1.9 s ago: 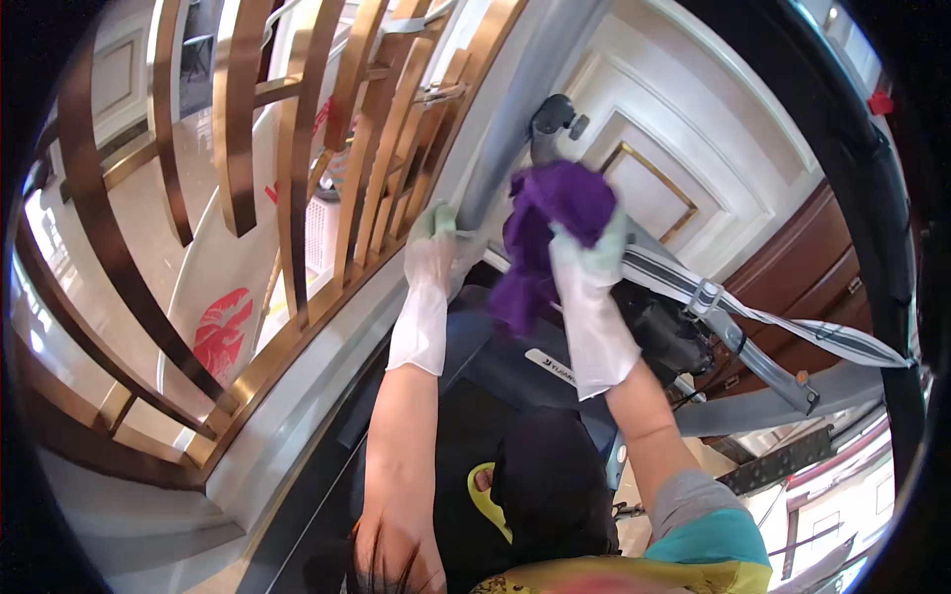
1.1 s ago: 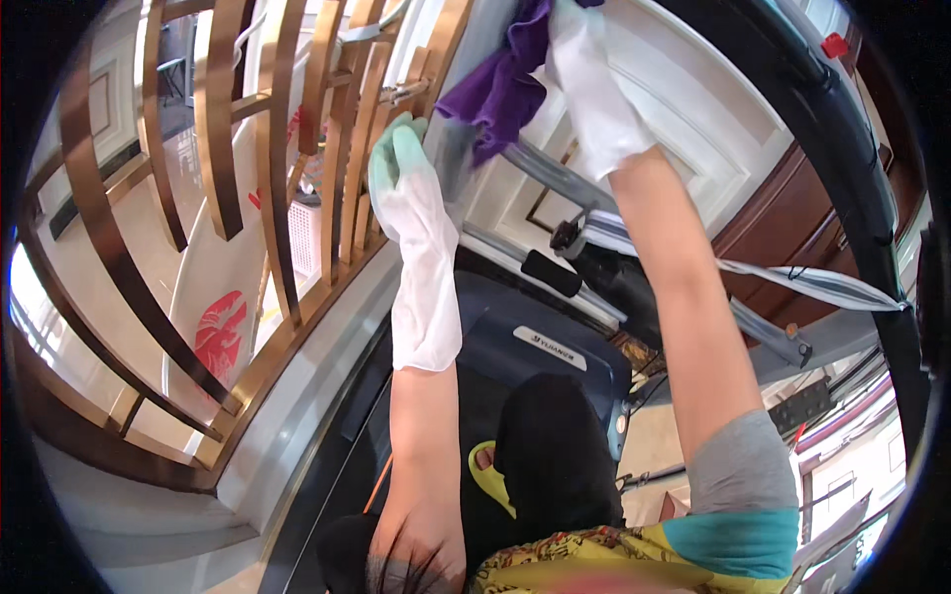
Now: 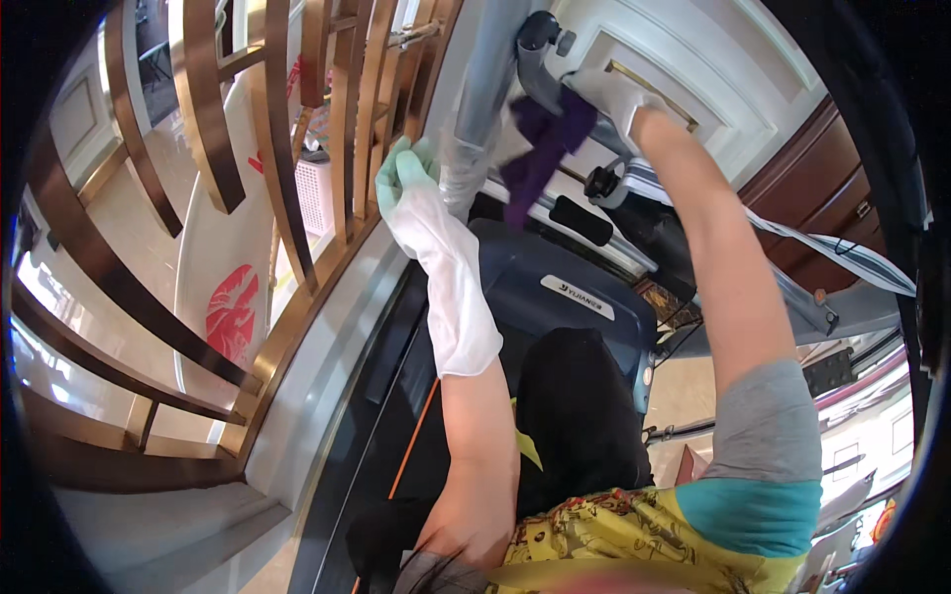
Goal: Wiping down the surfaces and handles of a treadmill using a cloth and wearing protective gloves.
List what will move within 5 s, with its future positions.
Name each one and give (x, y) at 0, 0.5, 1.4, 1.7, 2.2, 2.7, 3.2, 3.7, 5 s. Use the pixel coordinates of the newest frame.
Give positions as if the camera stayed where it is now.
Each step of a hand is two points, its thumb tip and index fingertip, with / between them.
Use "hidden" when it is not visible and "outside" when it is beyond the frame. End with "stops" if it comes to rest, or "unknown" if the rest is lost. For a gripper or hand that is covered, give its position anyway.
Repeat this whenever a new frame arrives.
purple cloth: (547, 141) (546, 141) (386, 128) outside (421, 131) (423, 175) (384, 112) (328, 166) (542, 275)
left hand: (401, 153)/(404, 140) (382, 161)/(386, 149) (342, 63)/(363, 50) outside (435, 73)/(427, 54) (434, 128)/(429, 105) (403, 76)/(405, 49) (355, 120)/(368, 73) (428, 421)/(420, 420)
right hand: (557, 83)/(559, 87) (570, 96)/(572, 94) (500, 326)/(548, 203) (470, 374)/(455, 298) (455, 394)/(436, 345) (511, 382)/(506, 325) (508, 305)/(503, 270) (421, 113)/(452, 98) (543, 281)/(554, 247)

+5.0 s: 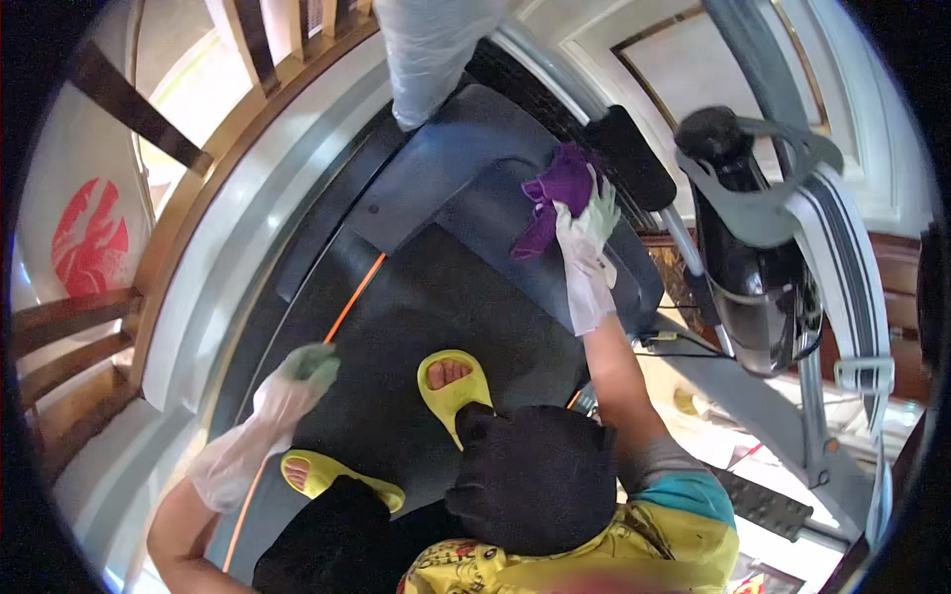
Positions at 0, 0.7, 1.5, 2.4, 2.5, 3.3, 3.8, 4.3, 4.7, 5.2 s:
purple cloth: (557, 193) (553, 192) (339, 251) (452, 170) (482, 143) (388, 204) (471, 116) (373, 157) (281, 305) (368, 169)
left hand: (331, 365)/(329, 351) (353, 379)/(352, 359) (358, 401)/(359, 376) (334, 392)/(335, 363) (331, 397)/(329, 371) (354, 378)/(355, 352) (332, 399)/(331, 375) (328, 385)/(327, 364) (325, 409)/(324, 391) (322, 381)/(318, 354)
right hand: (556, 201)/(589, 164) (575, 215)/(592, 186) (376, 231)/(370, 220) (481, 110)/(461, 99) (509, 86)/(503, 78) (402, 230)/(391, 190) (479, 98)/(486, 89) (402, 142)/(402, 135) (295, 291)/(297, 288) (398, 148)/(390, 142)

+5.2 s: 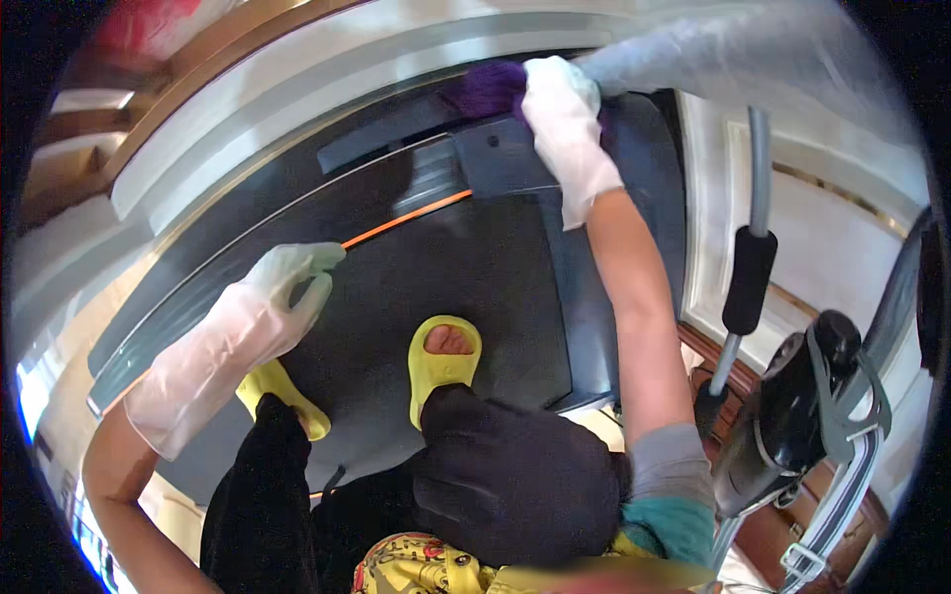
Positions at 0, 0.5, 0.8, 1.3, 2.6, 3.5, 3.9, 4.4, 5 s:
purple cloth: (493, 92) (616, 198) (635, 147) hidden (530, 128) (642, 305) (556, 230) (645, 380) (506, 425)
left hand: (323, 288)/(335, 254) (596, 230)/(575, 185) (508, 200)/(510, 159) (400, 192)/(420, 155) (408, 147)/(409, 121) (408, 133)/(396, 112) (396, 146)/(402, 101) (368, 152)/(385, 119) (375, 158)/(399, 132)
right hand: (539, 95)/(533, 83) (649, 188)/(668, 153) (611, 158)/(657, 134) (630, 79)/(639, 65) (504, 188)/(486, 150) (608, 314)/(638, 292) (536, 285)/(544, 251) (643, 395)/(660, 383) (478, 449)/(486, 431)

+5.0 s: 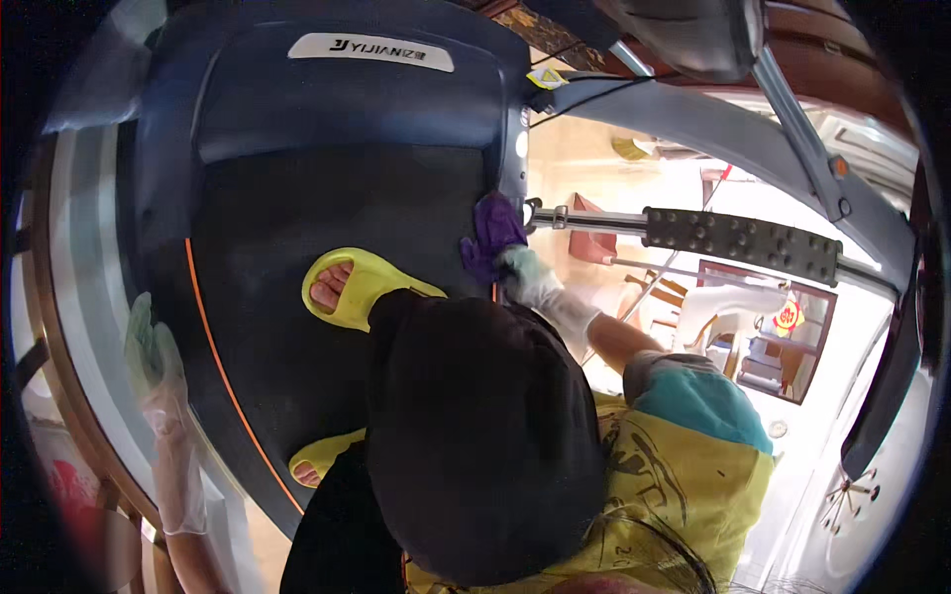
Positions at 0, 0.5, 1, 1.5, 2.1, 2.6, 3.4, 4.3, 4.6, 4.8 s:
purple cloth: (493, 235) (484, 206) (273, 90) (129, 233) (230, 426) (131, 228) (193, 411) (164, 325) (129, 209) (123, 124)
left hand: (157, 328)/(143, 300) (147, 359)/(131, 331) (161, 329)/(148, 303) (159, 365)/(150, 352) (137, 388)/(135, 367) (174, 368)/(168, 350) (206, 425)/(188, 379) (227, 502)/(220, 472) (241, 524)/(228, 501) (241, 495)/(228, 469)
right hand: (505, 276)/(489, 259) (496, 236)/(486, 217) (287, 131)/(266, 105) (151, 186)/(139, 191) (206, 384)/(181, 403) (155, 285)/(144, 259) (220, 422)/(179, 371) (170, 322)/(169, 321) (123, 181)/(128, 175) (116, 192)/(118, 183)

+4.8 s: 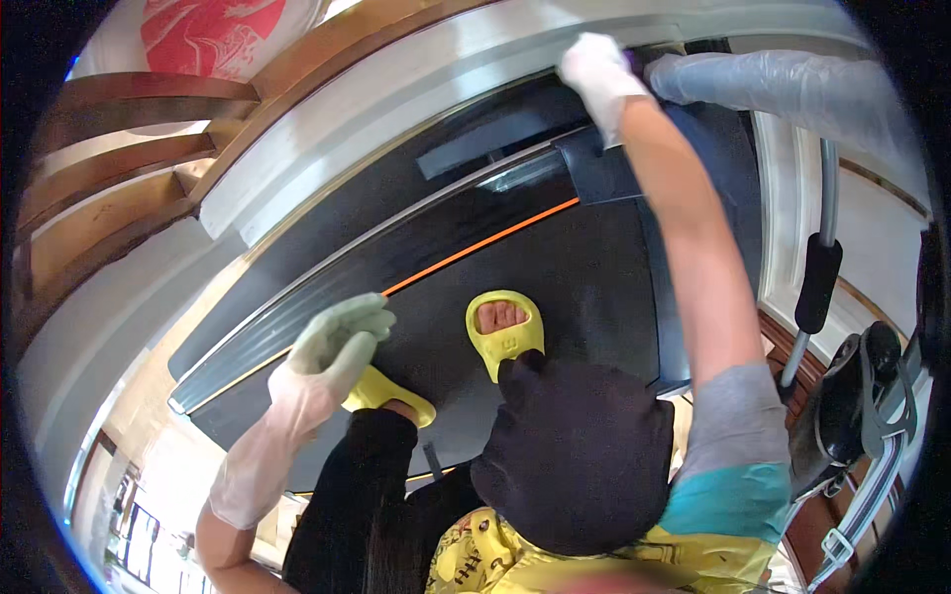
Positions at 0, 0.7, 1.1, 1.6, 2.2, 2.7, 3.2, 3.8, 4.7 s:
purple cloth: (630, 64) (598, 87) (455, 137) (553, 220) (679, 518) (670, 484) (668, 525) (623, 489) (673, 528)
gray studded massage belt: (686, 585) (686, 585) (686, 585) (686, 585) (686, 585) (686, 585) (686, 585) (693, 556) (708, 555)
left hand: (365, 338)/(373, 303) (401, 355)/(407, 319) (392, 262)/(375, 217) (550, 153)/(585, 157) unknown
right hand: (565, 65)/(567, 60) (582, 67)/(587, 63) (443, 141)/(435, 107) (556, 209)/(588, 126) unknown

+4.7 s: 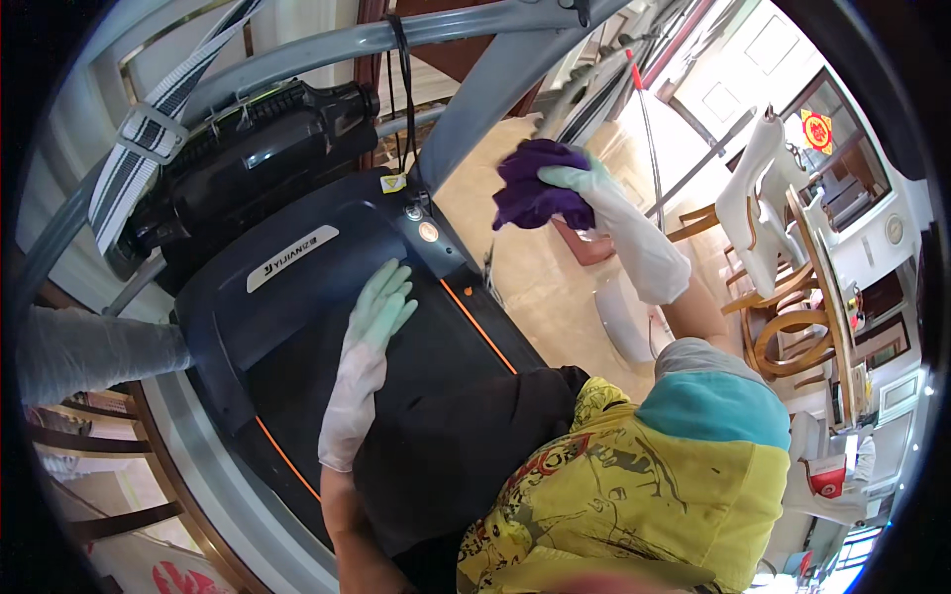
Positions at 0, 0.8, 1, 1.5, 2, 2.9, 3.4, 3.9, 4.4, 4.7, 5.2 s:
purple cloth: (541, 184) (561, 184) (560, 201) (547, 275) (644, 44) (564, 127) (497, 278) (488, 267) (534, 244) (554, 229) (502, 329)
gray studded massage belt: (582, 92) (615, 97) (606, 109) (565, 151) (546, 201) (548, 184) (598, 159) (591, 147) (630, 136) (642, 131) (636, 135)
left hand: (395, 298)/(392, 266) (375, 312)/(384, 292) (401, 303)/(392, 275) (466, 286)/(459, 262) (468, 292)/(464, 278) (468, 286)/(465, 280) (483, 318)/(486, 286) (466, 326)/(459, 311) (440, 347)/(432, 333) (433, 355)/(429, 344) (428, 369)/(424, 358)
right hand: (555, 174)/(535, 158) (574, 160)/(568, 158) (571, 186)/(564, 183) (560, 253)/(548, 228) (608, 112)/(581, 50) (584, 170)/(559, 113) (509, 308)/(479, 276) (496, 254)/(497, 242) (545, 225)/(544, 218) (548, 216)/(548, 214) (534, 363)/(512, 355)

